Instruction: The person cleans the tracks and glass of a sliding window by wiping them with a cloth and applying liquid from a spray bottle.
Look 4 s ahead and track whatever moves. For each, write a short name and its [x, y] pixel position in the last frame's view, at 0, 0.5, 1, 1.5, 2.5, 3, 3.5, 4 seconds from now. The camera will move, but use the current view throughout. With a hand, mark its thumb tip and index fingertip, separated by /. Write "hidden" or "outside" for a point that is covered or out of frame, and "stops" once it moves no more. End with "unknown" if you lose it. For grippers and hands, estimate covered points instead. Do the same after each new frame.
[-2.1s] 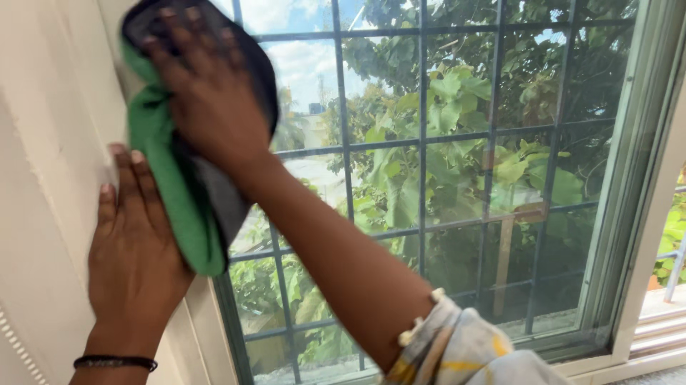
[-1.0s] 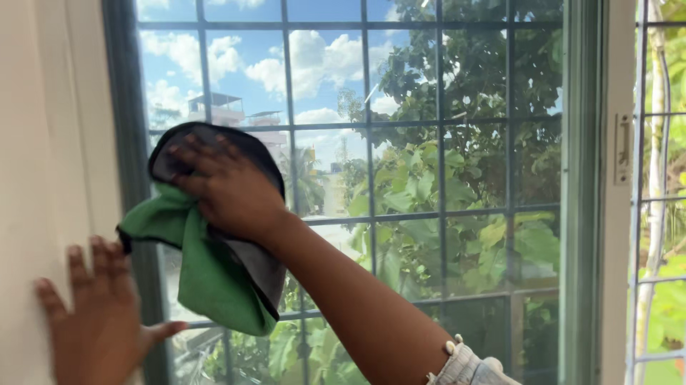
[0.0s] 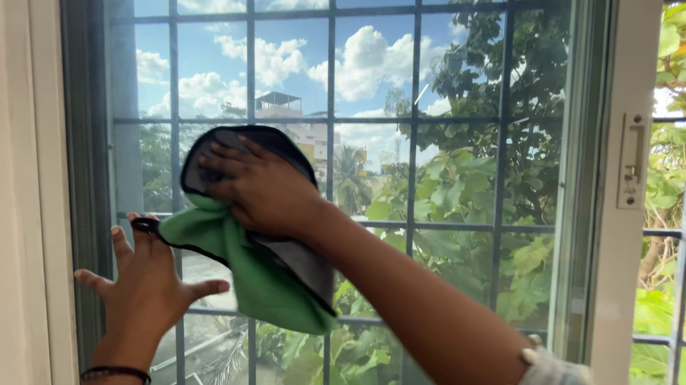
green and grey cloth: [255, 225] [275, 196] [309, 243] [311, 176] [350, 234] [393, 203] [414, 214] [445, 260]
left hand: [229, 282]/[149, 215] [239, 286]/[155, 222] [238, 288]/[155, 227] [261, 310]/[185, 235] [280, 298]/[203, 233] [319, 317]/[258, 242] [333, 322]/[273, 248] [337, 314]/[281, 253]
right hand: [239, 206]/[209, 190] [260, 166]/[234, 148] [291, 227]/[261, 211] [299, 148]/[272, 121] [338, 222]/[308, 200] [387, 183]/[366, 155] [406, 192]/[383, 168] [431, 247]/[401, 228]

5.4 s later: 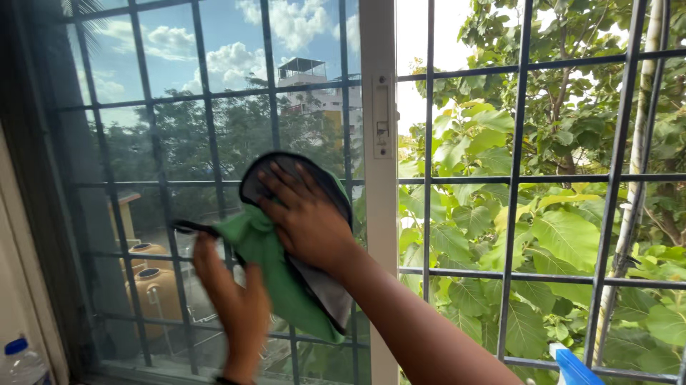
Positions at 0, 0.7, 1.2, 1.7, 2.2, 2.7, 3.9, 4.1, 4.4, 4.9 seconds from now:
green and grey cloth: [292, 244] [312, 241] [261, 250] [286, 252] [261, 282] [233, 246] [241, 302] [236, 295] [166, 279] [159, 289]
left hand: [258, 258]/[219, 228] [347, 206]/[327, 168] [270, 215]/[241, 188] [315, 220]/[297, 183] [281, 249]/[291, 217] [238, 217]/[236, 179] [263, 273]/[267, 242] [259, 269]/[266, 238] [194, 244]/[187, 209] [189, 266]/[185, 234]
right hand: [278, 225]/[259, 197] [362, 199]/[357, 165] [359, 198]/[374, 155] [365, 203]/[375, 160] [359, 209]/[361, 169] [343, 229]/[343, 193] [342, 240]/[334, 203] [297, 263]/[287, 224] [226, 254]/[218, 217] [211, 250]/[201, 215]

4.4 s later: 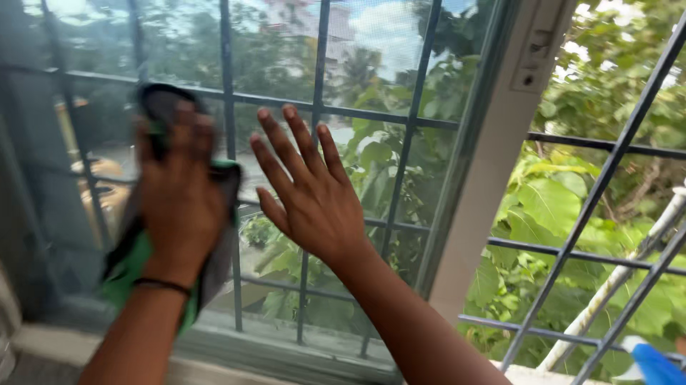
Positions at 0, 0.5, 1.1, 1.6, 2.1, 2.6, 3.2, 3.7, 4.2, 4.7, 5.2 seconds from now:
green and grey cloth: [174, 214] [161, 226] [89, 182] [53, 170] [47, 215] [54, 174] [15, 185] outside outside outside outside
left hand: [211, 167]/[203, 114] [202, 198]/[198, 152] [107, 149]/[100, 98] [100, 142]/[96, 89] [66, 171]/[48, 121] [78, 139]/[61, 82] [57, 146]/[40, 90] [11, 167]/outside [4, 141]/outside [25, 170]/[8, 117] outside
right hand: [261, 187]/[255, 131] [237, 179]/[227, 125] [232, 174]/[220, 124] [198, 187]/[178, 143] [150, 211]/[126, 166] [154, 211]/[141, 174] [149, 214]/[130, 178] [132, 206]/[123, 172] [125, 209]/[116, 174] [117, 207]/[103, 173] outside

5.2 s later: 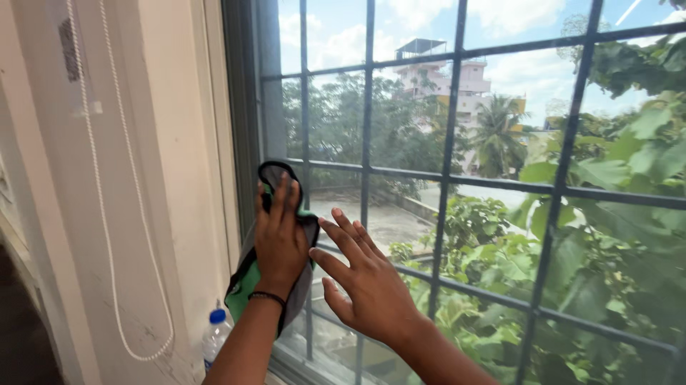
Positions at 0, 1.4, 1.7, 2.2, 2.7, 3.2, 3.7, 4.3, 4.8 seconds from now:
green and grey cloth: [275, 251] [215, 169] [210, 188] [210, 212] [216, 209] [216, 212] [224, 215] [225, 212] [224, 206]
clear water bottle with blue cap: [218, 348] [218, 348] [218, 348] [218, 348] [218, 348] [219, 378] outside outside outside
left hand: [293, 221]/[296, 182] [234, 153]/[230, 117] [229, 162]/[220, 130] [229, 192]/[224, 157] [232, 189]/[229, 158] [228, 194]/[230, 164] [238, 195]/[241, 167] [241, 192]/[242, 166] [246, 192]/[249, 159]
right hand: [332, 279]/[321, 253] [324, 242]/[316, 214] [288, 234]/[273, 201] [293, 248]/[278, 211] [223, 332]/[222, 319] [228, 351]/[225, 344] outside [294, 229]/[292, 203] [283, 224]/[287, 194]

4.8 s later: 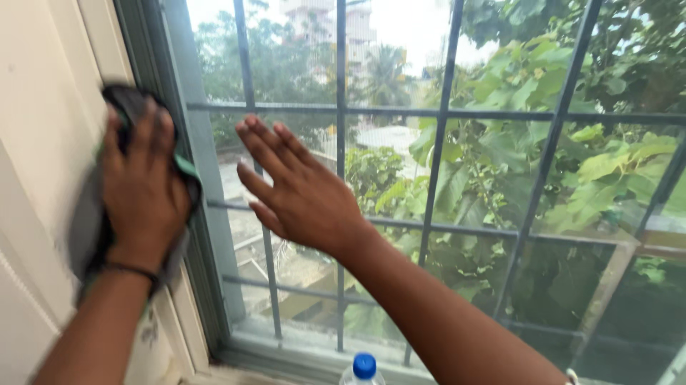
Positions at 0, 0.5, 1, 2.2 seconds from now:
green and grey cloth: [134, 198] [122, 174] [144, 278] [106, 195]
left hand: [165, 171]/[161, 117] [136, 130]/[118, 87] [157, 246]/[142, 220] [140, 161]/[121, 109]
right hand: [248, 207]/[242, 165] [261, 214]/[254, 183] [262, 220]/[254, 193] [248, 206]/[239, 173]

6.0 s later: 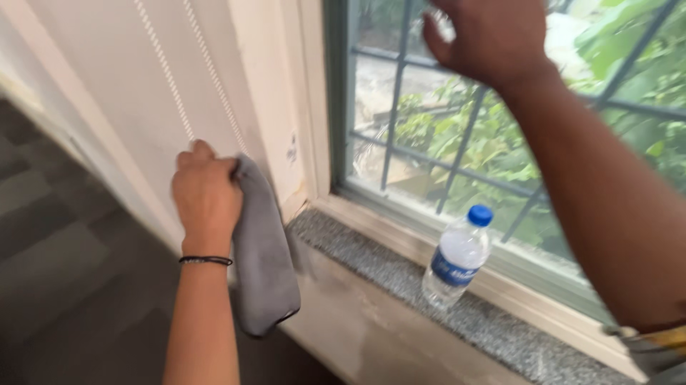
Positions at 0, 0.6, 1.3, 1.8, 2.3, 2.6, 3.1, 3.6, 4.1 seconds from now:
green and grey cloth: [260, 244] [369, 38] outside outside outside outside outside outside outside
left hand: [237, 182]/[235, 172] outside outside outside outside outside outside outside outside
right hand: [438, 23]/[441, 5] [465, 20]/outside outside outside outside outside outside outside outside

